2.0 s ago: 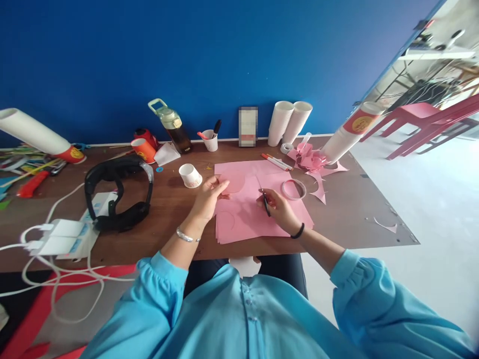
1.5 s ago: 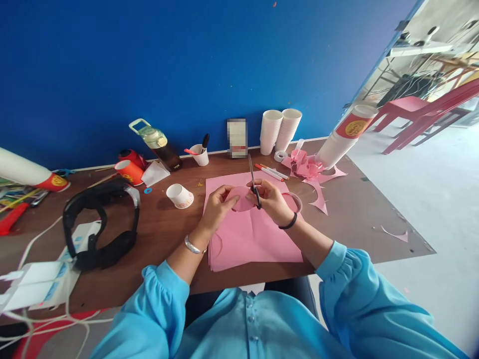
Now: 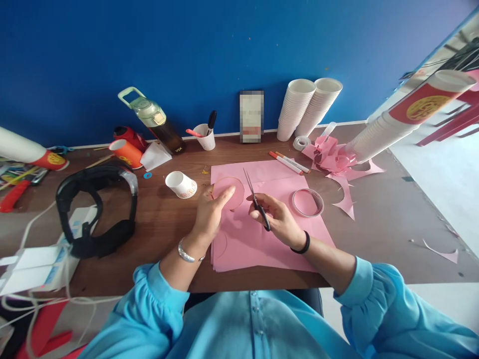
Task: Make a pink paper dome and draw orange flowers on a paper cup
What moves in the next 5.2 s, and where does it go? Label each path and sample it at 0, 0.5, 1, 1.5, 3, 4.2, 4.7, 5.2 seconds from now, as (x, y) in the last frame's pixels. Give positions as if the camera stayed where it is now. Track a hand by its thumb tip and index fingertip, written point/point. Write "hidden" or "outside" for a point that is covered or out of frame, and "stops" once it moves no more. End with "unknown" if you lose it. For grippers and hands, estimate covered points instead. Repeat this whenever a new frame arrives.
left hand: (235, 186)/(232, 194) (240, 193)/(242, 194) (238, 193)/(239, 195) (239, 193)/(238, 198) (239, 193)/(240, 197) (235, 191)/(232, 197) (233, 189)/(229, 197) (229, 185)/(227, 189)
right hand: (248, 213)/(247, 202) (247, 218)/(243, 207) (248, 219)/(243, 207) (248, 221)/(244, 208) (247, 219)/(244, 208) (249, 218)/(244, 212) stops

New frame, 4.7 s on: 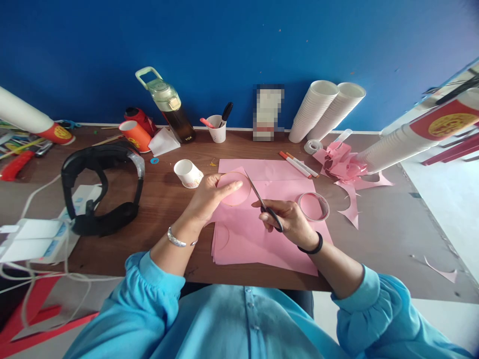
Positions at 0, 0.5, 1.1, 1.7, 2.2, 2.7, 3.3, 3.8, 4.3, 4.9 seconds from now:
left hand: (244, 183)/(238, 191) (240, 179)/(236, 183) (242, 181)/(240, 185) (245, 185)/(244, 188) (243, 185)/(241, 186) (243, 184)/(243, 182) (242, 180)/(245, 177) (242, 180)/(244, 178) (242, 180)/(246, 179) (243, 183)/(244, 183)

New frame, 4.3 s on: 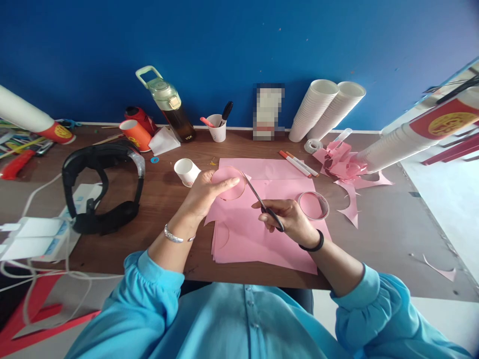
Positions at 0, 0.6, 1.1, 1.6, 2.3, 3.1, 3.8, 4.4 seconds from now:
pink paper circle: (229, 184) (230, 186) (228, 183) (230, 185) (234, 188) stops
left hand: (242, 178)/(246, 178) (243, 182)/(244, 181) (240, 179)/(238, 180) (241, 182)/(238, 183) (245, 188)/(243, 188) (249, 190)/(246, 190) stops

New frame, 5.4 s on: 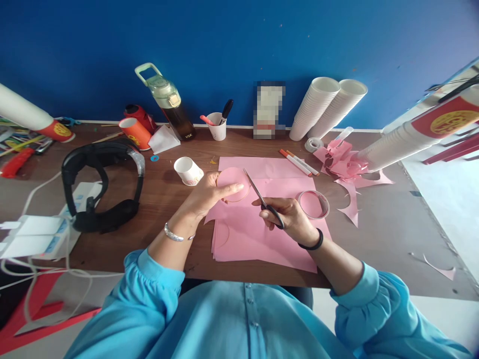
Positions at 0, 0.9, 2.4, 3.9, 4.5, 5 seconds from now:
pink paper circle: (233, 184) (231, 182) (252, 197) (251, 199) (237, 186) (237, 186)
black-handled scissors: (263, 202) (271, 193) (273, 190) (271, 193) (262, 197) (261, 199)
left hand: (244, 186)/(238, 190) (242, 183)/(240, 181) (258, 201)/(252, 201) (260, 201)/(252, 203) (245, 179)/(242, 178) (244, 181)/(241, 178)
right hand: (257, 212)/(250, 207) (266, 199)/(258, 197) (262, 203)/(264, 190) (260, 204)/(262, 191) (256, 208)/(251, 201) (257, 211)/(251, 204)

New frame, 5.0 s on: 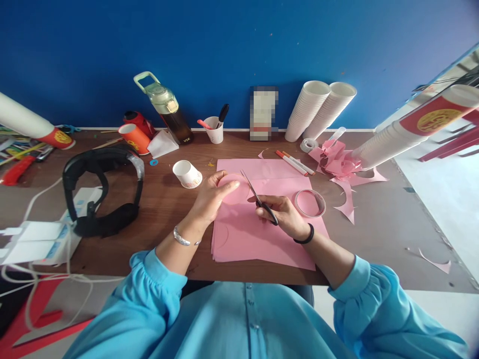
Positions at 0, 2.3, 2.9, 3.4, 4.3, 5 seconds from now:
pink paper circle: (234, 187) (235, 185) (243, 182) (253, 193) (233, 175) (238, 178)
black-handled scissors: (258, 199) (261, 197) (270, 187) (276, 186) (266, 198) (263, 200)
right hand: (254, 211)/(248, 204) (255, 204)/(251, 197) (261, 195)/(263, 185) (262, 195)/(266, 185) (261, 209)/(254, 197) (257, 214)/(253, 200)

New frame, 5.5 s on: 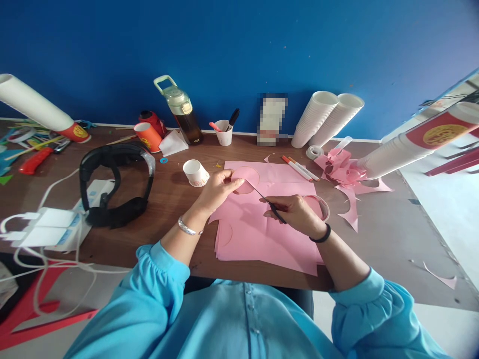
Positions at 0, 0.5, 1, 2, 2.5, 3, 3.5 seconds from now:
pink paper circle: (245, 179) (245, 180) (245, 180) (241, 176) (242, 176) (252, 192) (257, 187)
black-handled scissors: (267, 201) (268, 202) (268, 203) (268, 201) (275, 190) (318, 202) (332, 193)
left hand: (245, 179)/(237, 186) (245, 179)/(236, 186) (246, 179)/(235, 187) (242, 175)/(241, 176) (244, 177)/(242, 176) (244, 186)/(251, 192) (246, 189)/(255, 186)
right hand: (262, 214)/(259, 201) (262, 215)/(259, 202) (262, 215)/(258, 202) (263, 213)/(259, 202) (279, 198)/(278, 187) (324, 211)/(320, 191) (337, 205)/(338, 194)

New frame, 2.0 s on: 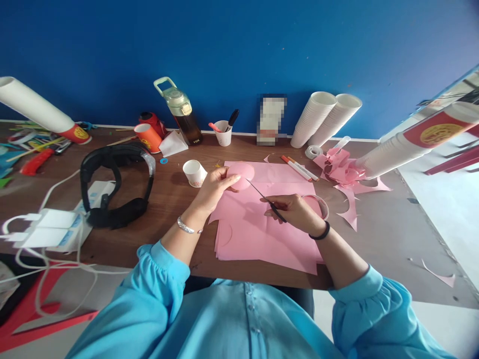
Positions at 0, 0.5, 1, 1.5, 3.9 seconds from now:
pink paper circle: (241, 177) (242, 176) (252, 192) (256, 187) (252, 196)
black-handled scissors: (267, 200) (274, 189) (318, 202) (331, 193) (333, 214)
thin round ring: (315, 208) (315, 208) (315, 208) (315, 208) (159, 186)
left hand: (242, 175)/(241, 176) (244, 177)/(241, 176) (243, 186)/(251, 191) (245, 189)/(255, 186) (251, 185)/(250, 177)
right hand: (263, 213)/(259, 202) (279, 198)/(278, 187) (324, 210)/(319, 191) (337, 204)/(337, 193) (166, 189)/(170, 177)

